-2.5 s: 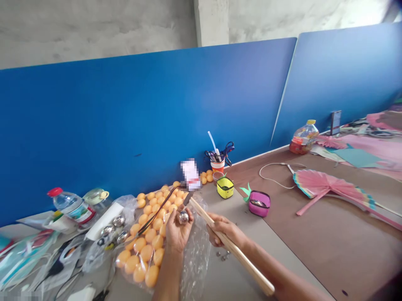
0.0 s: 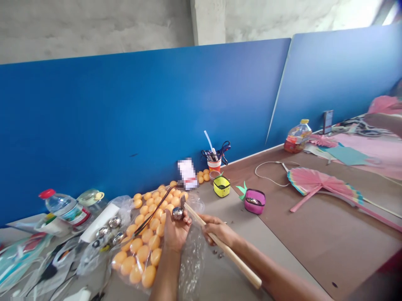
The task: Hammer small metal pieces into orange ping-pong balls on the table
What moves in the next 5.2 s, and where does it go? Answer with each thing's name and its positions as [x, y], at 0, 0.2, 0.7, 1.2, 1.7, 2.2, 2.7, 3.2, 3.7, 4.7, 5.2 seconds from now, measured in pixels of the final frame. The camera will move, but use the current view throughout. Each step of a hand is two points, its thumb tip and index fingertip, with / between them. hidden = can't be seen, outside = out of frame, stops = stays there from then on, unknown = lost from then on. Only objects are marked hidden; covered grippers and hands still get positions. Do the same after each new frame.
shiny silver metal ball: [178, 214] [179, 212] [178, 214] [180, 212] [178, 215] [178, 215] [179, 224] [178, 223] [178, 222] [176, 221] [178, 213]
left hand: [170, 205]/[180, 211] [170, 205]/[181, 207] [171, 205]/[179, 213] [171, 205]/[180, 209] [171, 205]/[178, 208] [169, 208]/[177, 203] [166, 211]/[175, 201] [164, 211]/[174, 202] [164, 211]/[175, 202] [164, 211]/[173, 201] [169, 209]/[172, 202]
right hand: [204, 229]/[191, 220] [210, 225]/[194, 214] [204, 235]/[189, 226] [207, 230]/[192, 219] [205, 230]/[192, 223] [208, 230]/[192, 221] [204, 234]/[190, 227] [205, 236]/[189, 230] [207, 230]/[191, 223] [208, 228]/[193, 220] [209, 223]/[195, 217]

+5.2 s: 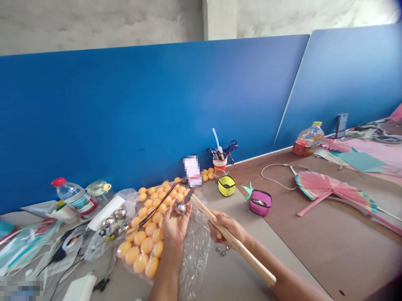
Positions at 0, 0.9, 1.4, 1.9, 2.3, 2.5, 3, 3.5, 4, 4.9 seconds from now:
wooden-handled hammer: [228, 235] [229, 231] [229, 232] [228, 231] [229, 232] [228, 231] [226, 235] [226, 236] [223, 242] [223, 241]
shiny silver metal ball: [181, 209] [179, 206] [195, 210] [180, 207] [175, 207] [174, 207] [178, 208] [180, 208] [183, 211] [178, 209]
left hand: [172, 205]/[175, 197] [175, 202]/[179, 204] [198, 211]/[195, 204] [182, 203]/[179, 202] [170, 202]/[175, 205] [170, 202]/[175, 204] [175, 201]/[179, 204] [173, 201]/[181, 204] [177, 201]/[182, 208] [173, 201]/[179, 207]
right hand: [213, 221]/[199, 214] [214, 216]/[202, 210] [214, 216]/[200, 209] [214, 216]/[201, 208] [215, 216]/[200, 208] [214, 216]/[200, 209] [211, 223]/[196, 215] [212, 223]/[197, 216] [208, 229]/[193, 220] [210, 231]/[192, 220]

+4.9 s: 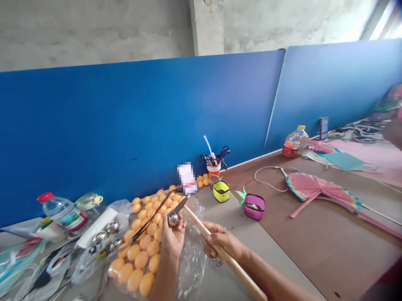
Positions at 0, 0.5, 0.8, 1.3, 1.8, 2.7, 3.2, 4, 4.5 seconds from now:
wooden-handled hammer: [219, 249] [215, 253] [215, 253] [220, 251] [216, 250] [222, 242] [215, 247] [219, 240] [216, 249]
left hand: [168, 210]/[174, 217] [167, 211]/[174, 218] [167, 211]/[173, 218] [164, 212]/[172, 215] [170, 212]/[174, 217] [171, 213]/[176, 215] [168, 214]/[171, 206] [172, 213]/[176, 213] [172, 213]/[173, 209]
right hand: [204, 240]/[187, 230] [201, 240]/[186, 232] [202, 243]/[185, 233] [205, 243]/[186, 234] [204, 238]/[189, 231] [208, 231]/[192, 223] [204, 235]/[196, 230] [204, 221]/[204, 225] [196, 235]/[189, 219]

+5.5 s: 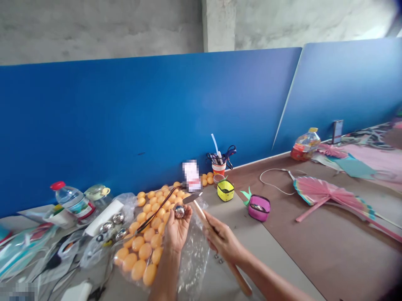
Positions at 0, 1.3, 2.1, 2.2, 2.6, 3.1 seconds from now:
wooden-handled hammer: [219, 244] [219, 250] [220, 252] [220, 249] [221, 242] [221, 253]

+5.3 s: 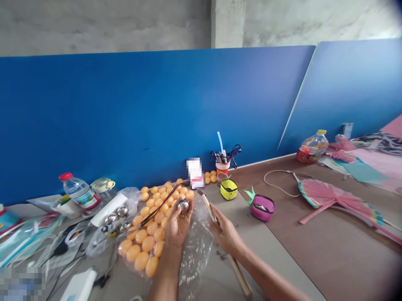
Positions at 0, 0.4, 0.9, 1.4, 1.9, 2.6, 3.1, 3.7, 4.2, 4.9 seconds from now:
shiny silver metal ball: [183, 207] [184, 206] [200, 209] [202, 211] [203, 210] [206, 213] stops
left hand: [182, 207]/[179, 197] [182, 206]/[179, 196] [187, 204]/[198, 200] [190, 204]/[201, 202] [200, 211]/[201, 203] [204, 214]/[205, 206] [204, 214]/[205, 206] [206, 216]/[207, 207] stops
right hand: [210, 224]/[207, 205] [212, 230]/[206, 213] [207, 223]/[198, 221] [211, 222]/[208, 224] [215, 214]/[210, 215] [214, 217]/[212, 218] [212, 216]/[212, 218] [212, 215]/[215, 218] [214, 217]/[212, 217] [213, 217]/[214, 220]

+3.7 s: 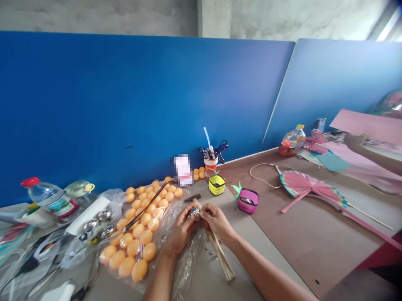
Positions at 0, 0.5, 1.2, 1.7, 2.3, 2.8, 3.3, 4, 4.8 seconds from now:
shiny silver metal ball: [195, 213] [195, 212] [195, 213] [195, 212] [194, 212] [179, 207] [177, 207] [174, 208] [174, 206]
left hand: [194, 214]/[195, 205] [194, 213]/[195, 205] [195, 214]/[196, 205] [195, 215]/[195, 206] [198, 215]/[195, 204] [182, 207]/[180, 202] [176, 206]/[175, 202] [171, 204]/[170, 202] [173, 205]/[170, 203]
right hand: [200, 212]/[202, 215] [202, 214]/[199, 214] [200, 214]/[202, 217] [201, 215]/[202, 218] [201, 214]/[202, 214] [205, 213]/[201, 211] [205, 223]/[201, 212] [196, 218]/[196, 219] [195, 228]/[190, 224]

